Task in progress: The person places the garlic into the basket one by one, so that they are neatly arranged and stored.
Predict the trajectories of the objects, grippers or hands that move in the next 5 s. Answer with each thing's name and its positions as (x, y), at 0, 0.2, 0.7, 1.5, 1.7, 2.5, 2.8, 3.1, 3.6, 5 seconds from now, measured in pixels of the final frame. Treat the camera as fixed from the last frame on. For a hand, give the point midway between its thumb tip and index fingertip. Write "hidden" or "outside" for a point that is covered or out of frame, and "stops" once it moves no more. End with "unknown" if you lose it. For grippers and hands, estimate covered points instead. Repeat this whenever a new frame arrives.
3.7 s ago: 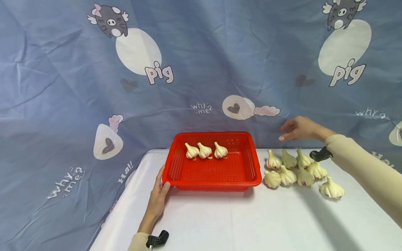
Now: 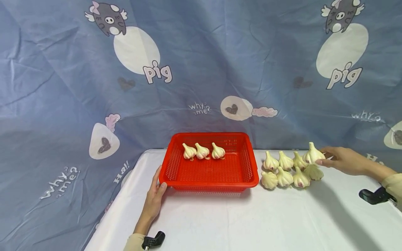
white garlic bulb: (314, 155) (302, 147) (275, 138) (237, 142) (233, 142) (229, 146) (229, 147) (229, 150) stops
right hand: (312, 156) (300, 148) (273, 139) (235, 143) (232, 144) (229, 150) (229, 151) (229, 154) (229, 155) (229, 151)

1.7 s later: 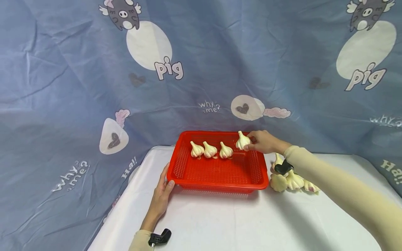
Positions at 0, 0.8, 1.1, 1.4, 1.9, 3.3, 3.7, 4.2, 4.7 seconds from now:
white garlic bulb: (243, 142) (239, 146) (238, 147) (238, 150) stops
right hand: (241, 145) (238, 150) (238, 151) (238, 154) (238, 155) (238, 151) (253, 146) (281, 166) (276, 179)

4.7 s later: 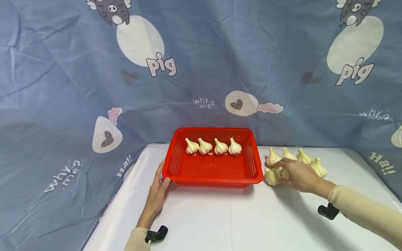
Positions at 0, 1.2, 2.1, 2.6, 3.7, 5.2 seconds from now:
white garlic bulb: (271, 177) (272, 180) (274, 172) (272, 155) (232, 132) (189, 155)
right hand: (270, 174) (266, 179) (270, 174) (268, 157) (228, 134) (185, 156)

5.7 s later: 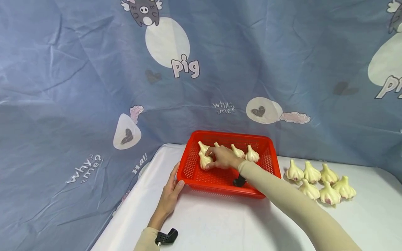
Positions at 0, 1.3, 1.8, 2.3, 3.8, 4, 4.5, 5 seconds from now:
white garlic bulb: (309, 190) (309, 190) (309, 190) (309, 190) (310, 192) (309, 192) (308, 190) (310, 172)
right hand: (201, 163) (201, 163) (213, 152) (251, 147) (305, 193) (304, 192) (305, 189) (306, 172)

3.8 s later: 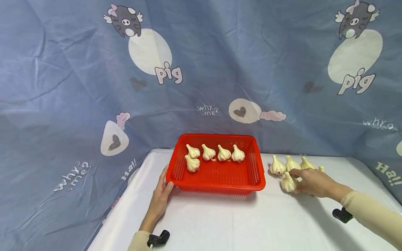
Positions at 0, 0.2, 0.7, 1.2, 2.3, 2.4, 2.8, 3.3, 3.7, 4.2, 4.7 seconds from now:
white garlic bulb: (289, 183) (288, 183) (288, 182) (287, 165) (246, 144) (241, 144) (227, 148) (215, 152) (209, 157) (208, 163) (208, 163)
right hand: (286, 184) (285, 184) (286, 181) (285, 165) (244, 145) (239, 146) (224, 149) (212, 153) (207, 159) (205, 165) (205, 164)

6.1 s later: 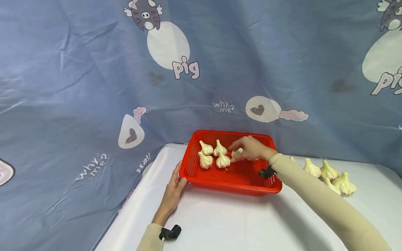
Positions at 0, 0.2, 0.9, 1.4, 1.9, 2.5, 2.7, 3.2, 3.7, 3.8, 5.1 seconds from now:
white garlic bulb: (332, 188) (332, 188) (332, 188) (332, 188) (332, 188) (330, 187) (329, 187) (330, 188) (332, 173) (333, 166) (277, 128)
right hand: (227, 155) (241, 152) (294, 165) (322, 182) (324, 189) (316, 186) (317, 186) (320, 187) (323, 174) (323, 166) (270, 130)

